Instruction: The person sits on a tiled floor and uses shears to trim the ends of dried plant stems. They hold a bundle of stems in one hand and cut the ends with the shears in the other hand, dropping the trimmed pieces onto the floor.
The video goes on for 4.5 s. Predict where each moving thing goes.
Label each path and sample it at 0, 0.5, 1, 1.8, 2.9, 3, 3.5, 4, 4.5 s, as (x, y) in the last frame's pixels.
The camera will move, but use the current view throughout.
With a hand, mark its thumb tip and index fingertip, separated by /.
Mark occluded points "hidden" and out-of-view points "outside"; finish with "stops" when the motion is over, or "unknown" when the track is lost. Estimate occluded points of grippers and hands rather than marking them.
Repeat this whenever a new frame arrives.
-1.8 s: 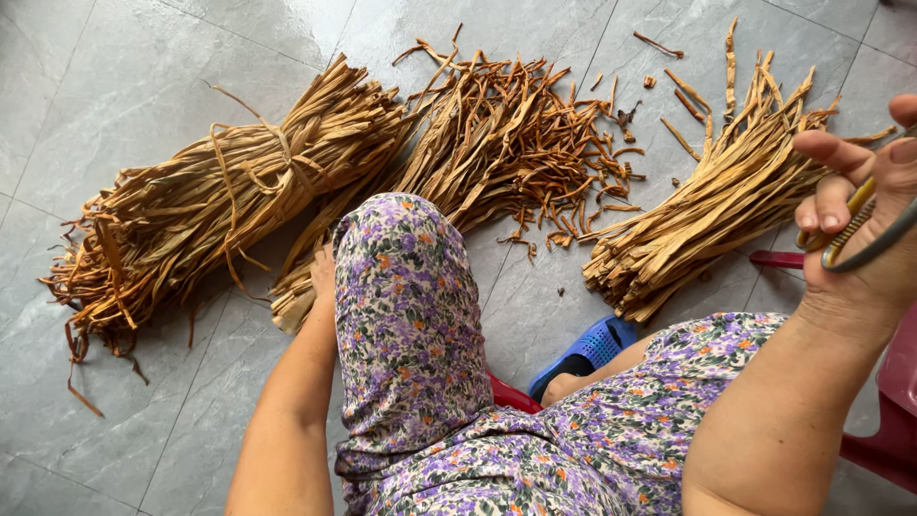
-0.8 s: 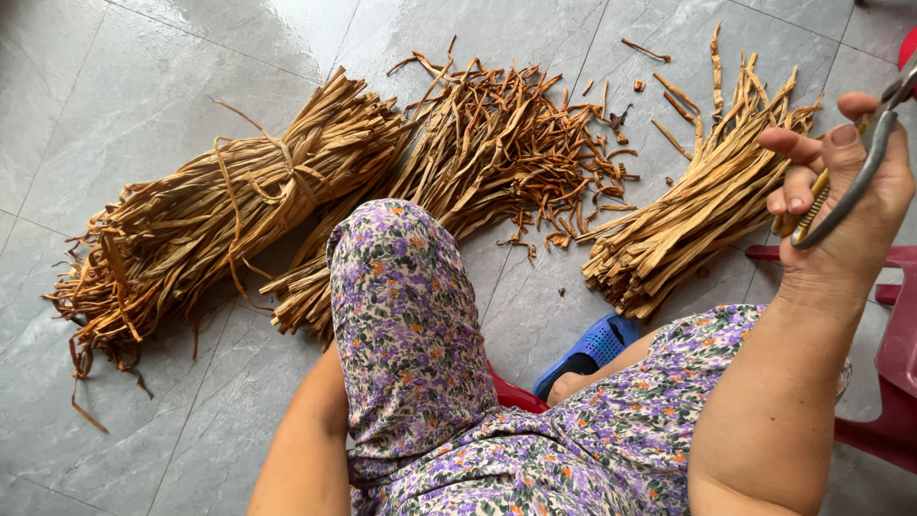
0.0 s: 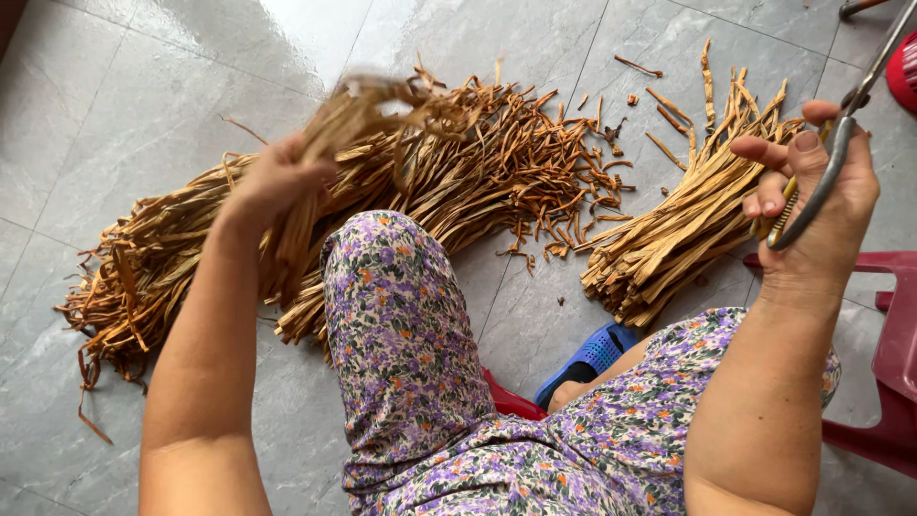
metal shears: (845, 118) (834, 128) (707, 132) (842, 140) (774, 164) (803, 167) (815, 169) (701, 205) (712, 206)
handful of dried stems: (318, 155) (359, 57) (502, 104) (779, 177) (591, 226) (588, 228) (543, 196) (526, 177) (525, 181)
left hand: (335, 178)/(337, 164) (387, 17)/(385, 14) (464, 22)/(492, 32) (663, 202)/(639, 146) (612, 240)/(626, 235) (605, 242)/(617, 243) (573, 202)/(584, 195) (559, 181)/(561, 172) (562, 179)/(563, 168)
right hand: (808, 130)/(809, 116) (796, 144)/(791, 133) (643, 179)/(685, 124) (723, 184)/(762, 142) (696, 188)/(765, 153) (716, 187)/(788, 154) (755, 195)/(794, 145) (665, 246)/(686, 186) (683, 240)/(694, 193)

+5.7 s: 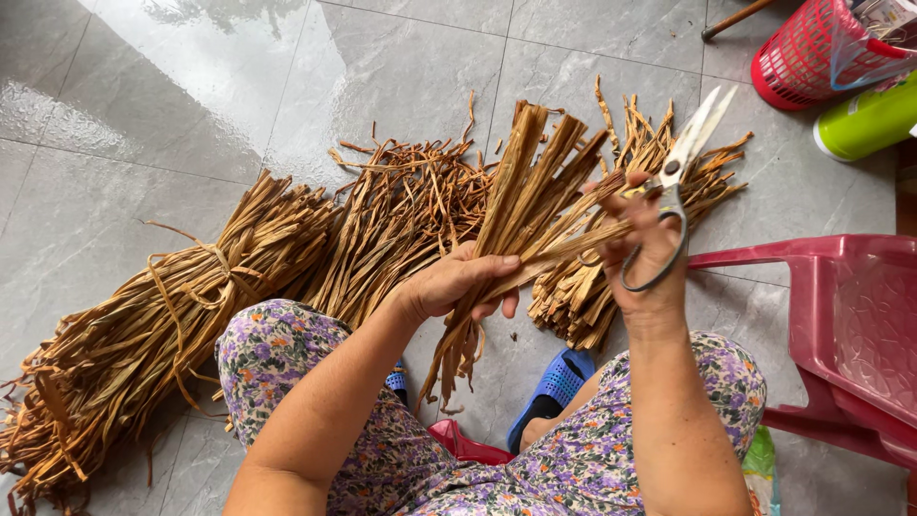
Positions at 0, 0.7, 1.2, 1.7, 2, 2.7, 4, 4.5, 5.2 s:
metal shears: (669, 179) (629, 175) (673, 173) (685, 180) (649, 218) (648, 237) (623, 226) (578, 178) (600, 233)
handful of dried stems: (494, 258) (507, 275) (515, 269) (494, 261) (491, 267) (464, 229) (436, 216) (479, 242) (454, 231)
left hand: (514, 260)/(522, 281) (518, 286)/(541, 309) (524, 292)/(530, 293) (508, 288)/(512, 286) (509, 294)/(513, 285) (489, 236)/(484, 248) (462, 207)/(463, 216) (504, 243)/(500, 251) (473, 211)/(478, 243)
right hand: (631, 202)/(632, 181) (583, 244)/(580, 216) (610, 220)/(632, 177) (651, 211)/(670, 161) (634, 258)/(646, 196) (650, 287)/(650, 223) (612, 264)/(614, 216) (572, 226)/(559, 186) (591, 267)/(591, 211)

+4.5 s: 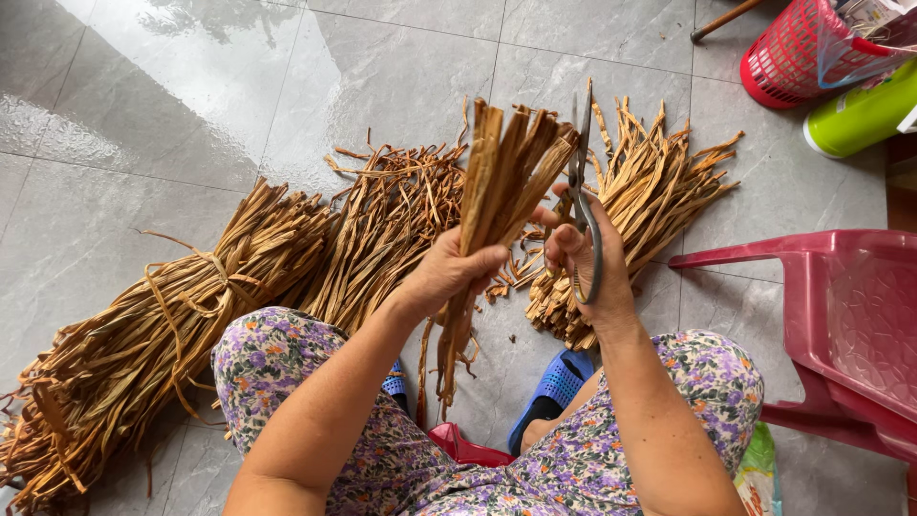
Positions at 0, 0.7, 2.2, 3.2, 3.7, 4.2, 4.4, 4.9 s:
metal shears: (576, 183) (598, 237) (619, 198) (655, 189) (480, 344) (439, 362) (474, 318) (545, 229)
handful of dried stems: (479, 247) (454, 235) (452, 235) (572, 246) (440, 247) (422, 225) (395, 199) (451, 203)
left hand: (503, 247)/(499, 255) (473, 216)/(477, 248) (493, 235)/(489, 238) (501, 226)/(555, 264) (443, 174)/(449, 173) (420, 130)/(437, 124) (399, 123)/(416, 120) (484, 192)/(486, 172)
right hand: (571, 230)/(557, 191) (589, 271)/(589, 216) (595, 233)/(593, 212) (583, 245)/(597, 210) (471, 352)/(465, 329) (461, 381)/(439, 345) (500, 350)/(479, 303) (530, 287)/(554, 221)

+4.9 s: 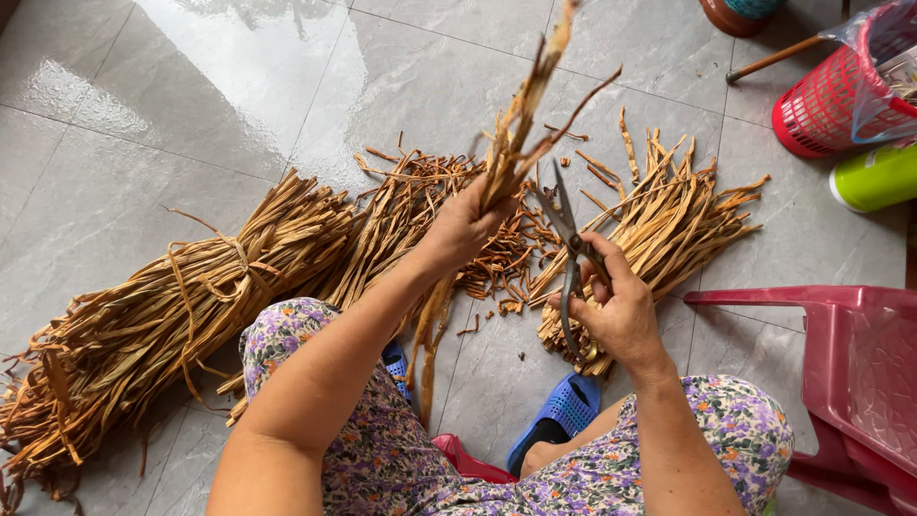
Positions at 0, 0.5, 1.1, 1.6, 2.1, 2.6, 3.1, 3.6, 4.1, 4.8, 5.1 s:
metal shears: (572, 247) (553, 253) (613, 240) (573, 247) (587, 243) (587, 252) (582, 245) (573, 251) (550, 259) (553, 254) (547, 248)
handful of dried stems: (480, 212) (499, 227) (486, 215) (485, 219) (479, 220) (444, 220) (451, 229) (442, 229) (450, 229) (415, 213) (418, 217)
left hand: (514, 205)/(517, 186) (530, 230)/(526, 208) (512, 200)/(517, 213) (514, 216)/(520, 196) (516, 221)/(522, 217) (481, 182)/(480, 196) (500, 209)/(499, 211) (467, 176)/(460, 202) (476, 180)/(483, 196) (430, 161)/(425, 200) (432, 181)/(435, 214)
right hand: (551, 302)/(581, 240) (546, 300)/(566, 247) (590, 281)/(600, 232) (560, 292)/(573, 244) (574, 279)/(574, 240) (584, 289)/(573, 251) (571, 275)/(565, 244) (573, 292)/(557, 255) (549, 289)/(532, 257) (577, 278)/(527, 264) (570, 263)/(523, 250)

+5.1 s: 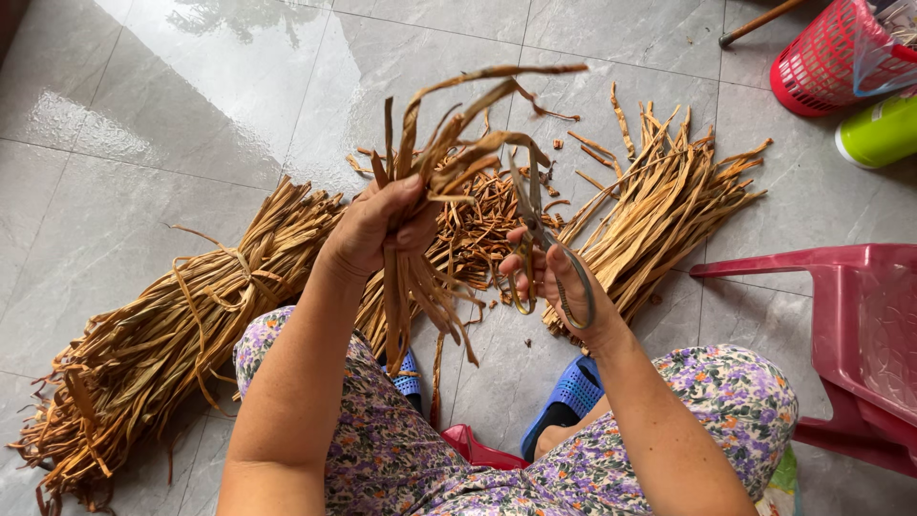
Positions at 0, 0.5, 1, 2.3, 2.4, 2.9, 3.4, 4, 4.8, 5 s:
metal shears: (539, 234) (573, 216) (586, 211) (537, 226) (543, 219) (558, 222) (600, 201) (517, 224) (588, 219) (647, 205)
handful of dried stems: (401, 212) (393, 212) (384, 209) (410, 229) (412, 232) (414, 233) (447, 247) (409, 210) (546, 236) (591, 224)
left hand: (413, 175)/(419, 208) (396, 172)/(406, 202) (385, 167)/(395, 199) (414, 190)/(423, 229) (421, 196)/(434, 229) (423, 202)/(427, 237) (458, 233)/(466, 253) (411, 163)/(430, 184) (550, 265)/(547, 214) (564, 305)/(570, 283)
right hand: (561, 248)/(515, 237) (576, 245)/(545, 221) (593, 233)/(561, 226) (565, 240)/(511, 235) (573, 234)/(518, 227) (577, 239)/(536, 231) (603, 228)/(570, 211) (507, 256)/(493, 229) (540, 216)/(543, 194) (604, 194)/(615, 175)

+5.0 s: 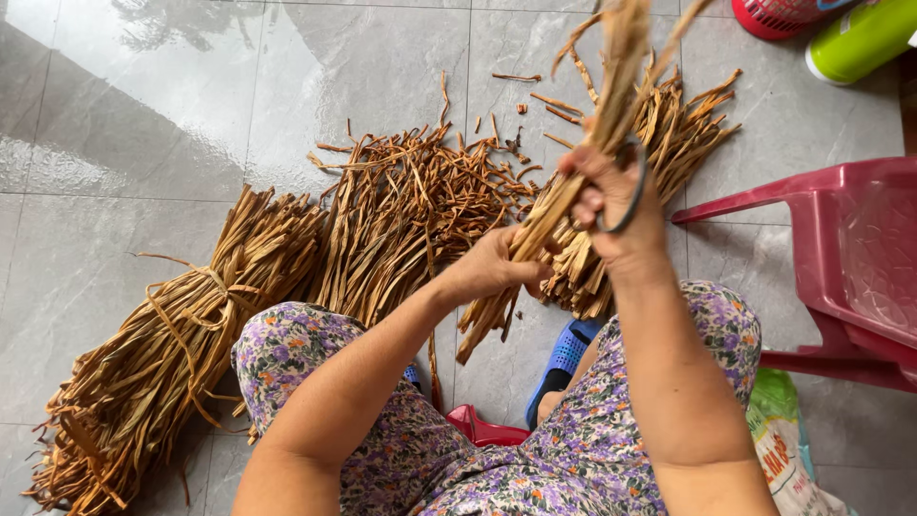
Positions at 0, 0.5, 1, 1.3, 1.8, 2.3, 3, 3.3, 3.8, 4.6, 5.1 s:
metal shears: (625, 158) (894, 62) (811, 78) (781, 62) (759, 56) (694, 47) (680, 38) (697, 23) (574, 106) (523, 156) (536, 145)
handful of dried stems: (566, 186) (719, 115) (621, 157) (627, 159) (623, 145) (623, 145) (623, 145) hidden hidden hidden hidden
handful of dried stems: hidden hidden hidden hidden hidden hidden (315, 259) (257, 198) (365, 185) (504, 184) (519, 189)
left hand: (552, 273)/(559, 249) (612, 222)/(611, 177) (587, 247)/(573, 222) (594, 247)/(577, 200) (428, 185)/(408, 160) (363, 309)/(313, 282) (321, 274)/(318, 274) (278, 190)/(275, 202) (339, 115)/(350, 131) (489, 109)/(507, 119) (528, 145)/(534, 163)
right hand: (575, 152)/(589, 128) (852, 36)/(848, 26) (789, 103)/(793, 93) (756, 88)/(763, 74) (739, 78)/(748, 55) (682, 92)/(704, 57) (668, 81)/(689, 39) (678, 74)/(700, 27) (562, 158)/(566, 113) (505, 202)/(500, 162) (514, 198)/(510, 154)

